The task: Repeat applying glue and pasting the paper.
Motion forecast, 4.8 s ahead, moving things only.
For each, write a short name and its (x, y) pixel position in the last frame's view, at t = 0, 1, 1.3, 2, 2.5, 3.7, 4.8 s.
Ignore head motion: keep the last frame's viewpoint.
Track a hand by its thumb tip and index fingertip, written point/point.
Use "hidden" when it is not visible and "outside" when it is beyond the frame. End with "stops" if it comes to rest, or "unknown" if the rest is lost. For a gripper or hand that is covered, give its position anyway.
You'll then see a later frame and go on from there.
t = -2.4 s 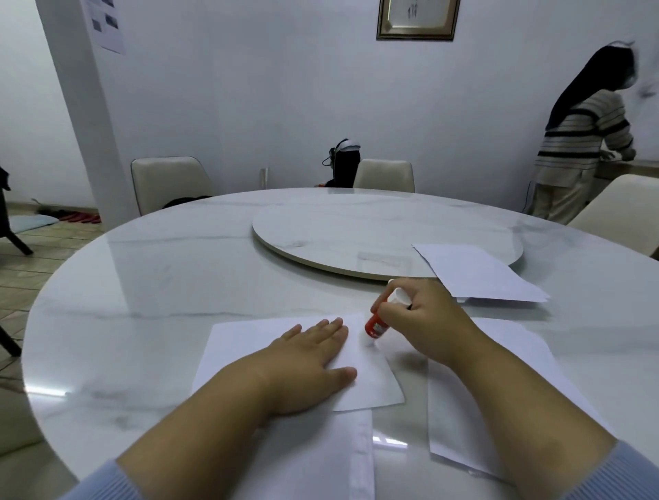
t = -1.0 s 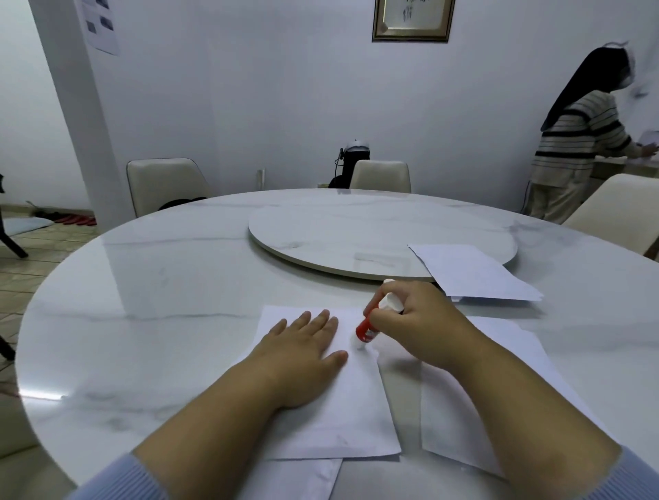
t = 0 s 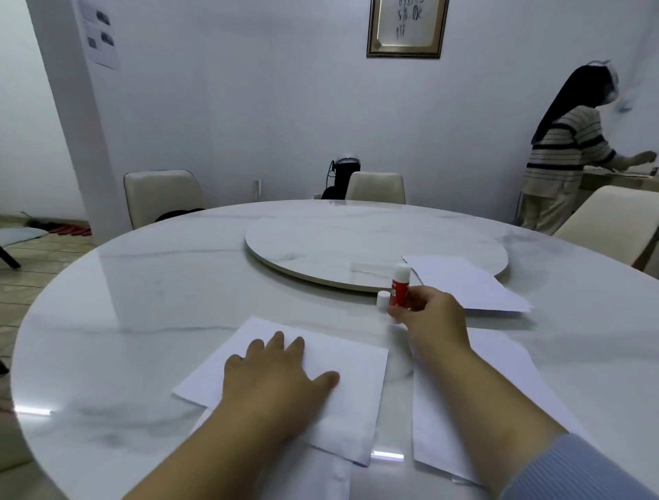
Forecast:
white paper sheet: (293, 383) (295, 392) (296, 397) (296, 397) (296, 397) hidden hidden
white paper sheet: (492, 397) (515, 410) (515, 410) (499, 402) (461, 268) (297, 383) (299, 388)
left hand: (333, 366)/(302, 329) (331, 365)/(298, 347) (334, 372)/(307, 337) (322, 385)/(299, 347) (281, 298)/(311, 274) (221, 392)/(222, 386) (221, 400)/(224, 395)
right hand: (387, 301)/(392, 294) (477, 372)/(491, 344) (473, 382)/(471, 342) (466, 376)/(469, 315) (506, 257)/(469, 226) (354, 406)/(358, 389) (350, 409)/(354, 392)

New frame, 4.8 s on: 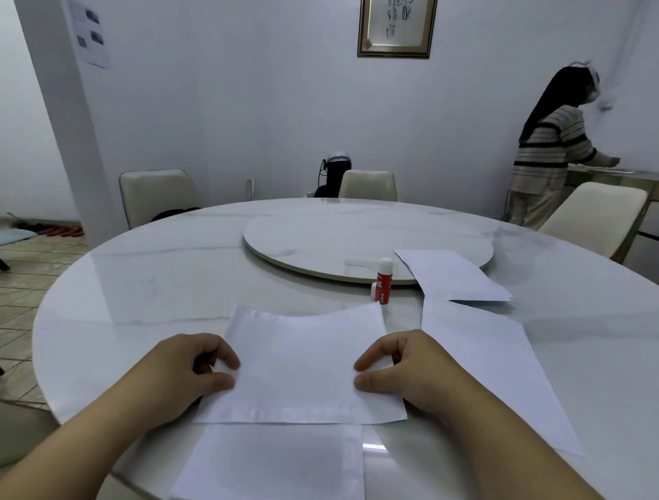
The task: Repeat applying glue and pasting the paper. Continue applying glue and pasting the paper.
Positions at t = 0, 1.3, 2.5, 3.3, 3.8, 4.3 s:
white paper sheet: (304, 366) (302, 374) (488, 192) (440, 265) stops
left hand: (232, 379)/(236, 374) (272, 342)/(260, 312) (316, 360)/(308, 316) stops
right hand: (350, 383)/(353, 369) (337, 346)/(353, 317) (528, 237)/(529, 230) (444, 277)/(455, 275) (456, 286)/(459, 279) (458, 285)/(463, 277)

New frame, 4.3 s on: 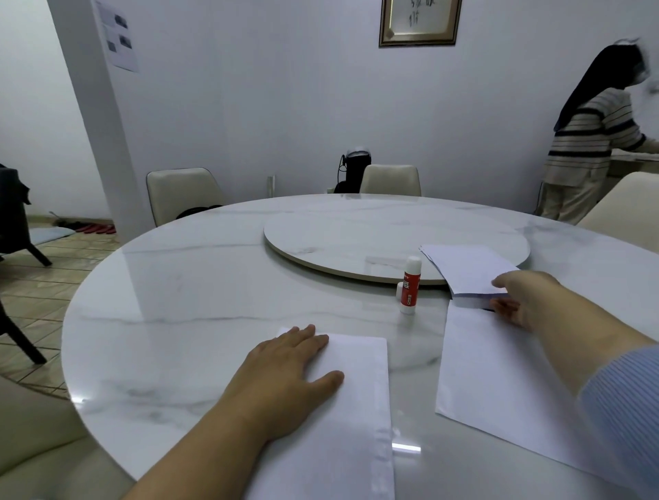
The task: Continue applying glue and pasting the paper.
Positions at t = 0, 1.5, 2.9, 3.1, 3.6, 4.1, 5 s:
red glue stick: (411, 285) (366, 292) (413, 299) (389, 308) (415, 355) (441, 292) (377, 315)
white paper sheet: (473, 268) (486, 274) stops
white paper sheet: (321, 412) (328, 374) (311, 377) (309, 378) (309, 378) (316, 382) (339, 400)
left hand: (340, 367)/(330, 322) (341, 328)/(341, 301) (370, 342)/(357, 304) (367, 350)/(355, 315) (366, 351)/(355, 315) (350, 371)/(322, 324) (351, 349)/(349, 314)
right hand: (493, 286)/(498, 278) (360, 289)/(363, 288) (409, 295)/(408, 288) (382, 310)/(379, 303) (408, 346)/(400, 351) (444, 280)/(442, 280) (368, 317)/(365, 314)

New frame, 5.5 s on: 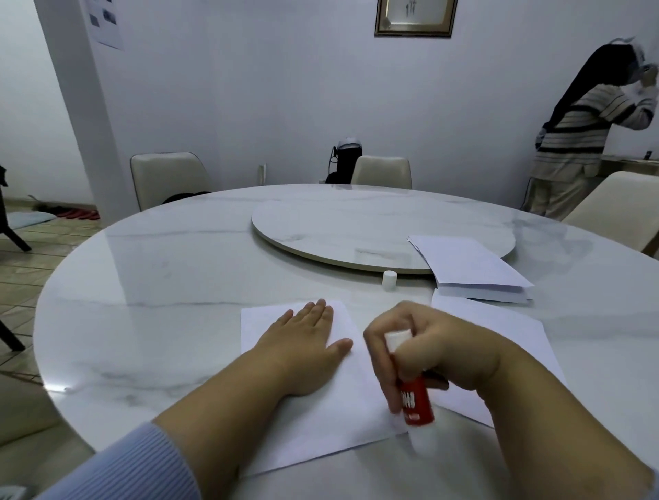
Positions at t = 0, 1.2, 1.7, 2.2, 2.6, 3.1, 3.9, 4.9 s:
red glue stick: (413, 394) (384, 329) (435, 251) (410, 266) (415, 270) stops
white paper sheet: (314, 376) (289, 358) (296, 368) stops
white paper sheet: (499, 350) (499, 350) (499, 350) (499, 350) (499, 350) (580, 427) (538, 244) (327, 339)
left hand: (345, 337)/(333, 301) (352, 341)/(343, 305) (355, 346)/(344, 307) (360, 352)/(352, 310) (365, 352)/(354, 310) (395, 347)/(377, 323) (281, 309)/(340, 282) (264, 340)/(267, 338)
right hand: (406, 372)/(396, 378) (382, 320)/(376, 325) (418, 261)/(452, 261) (400, 279)/(427, 272) (510, 369)/(499, 340) (567, 403)/(495, 337) (547, 273)/(538, 183) (399, 365)/(390, 340)

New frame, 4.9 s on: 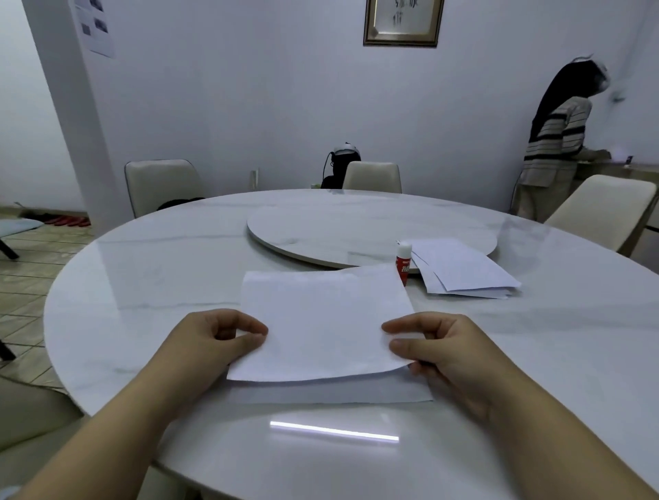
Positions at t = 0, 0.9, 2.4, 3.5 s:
white paper sheet: (324, 325) (334, 342) (332, 354) (340, 361)
left hand: (266, 333)/(269, 332) (264, 347)/(269, 345) (262, 363)/(265, 360) (305, 336)/(298, 304)
right hand: (388, 352)/(380, 331) (390, 360)/(383, 347) (393, 374)/(380, 365) (378, 347)/(379, 315)

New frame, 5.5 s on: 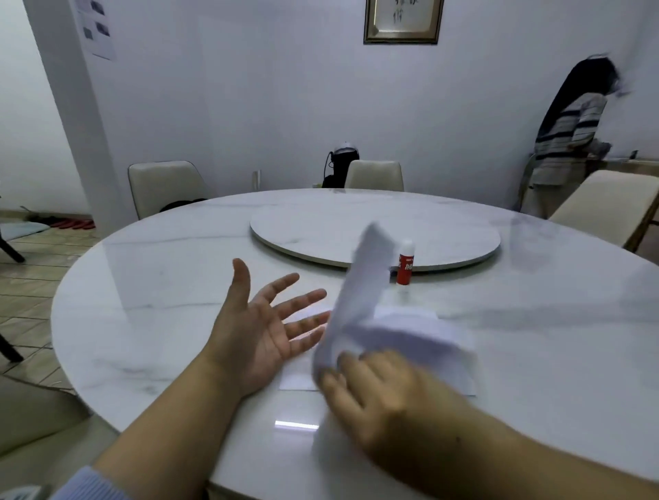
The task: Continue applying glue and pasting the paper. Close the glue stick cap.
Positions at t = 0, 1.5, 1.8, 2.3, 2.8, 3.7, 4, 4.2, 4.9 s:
red glue stick: (406, 265) (406, 265) (406, 265) (406, 265) (406, 265) (413, 259) (377, 260) (371, 256) (354, 258)
white paper sheet: (360, 294) (380, 321) (379, 323) (381, 345) (378, 343) (367, 340) stops
stack of white pasted papers: (355, 304) (380, 328) (379, 331) (380, 350) (378, 348) (367, 345) stops
left hand: (248, 257)/(309, 275) (303, 303)/(303, 278) (303, 310)/(307, 296) (304, 324)/(310, 311) (303, 323)/(303, 306) (312, 324)/(306, 308) (339, 253)/(350, 254) (361, 250)/(373, 248) (346, 251)/(354, 243)
right hand: (348, 375)/(340, 380) (433, 312)/(432, 293) (430, 321)/(430, 304) (429, 345)/(429, 327) (436, 332)/(433, 313) (404, 266)/(411, 274) (367, 270)/(355, 270) (368, 274)/(350, 280) (359, 276)/(348, 282)

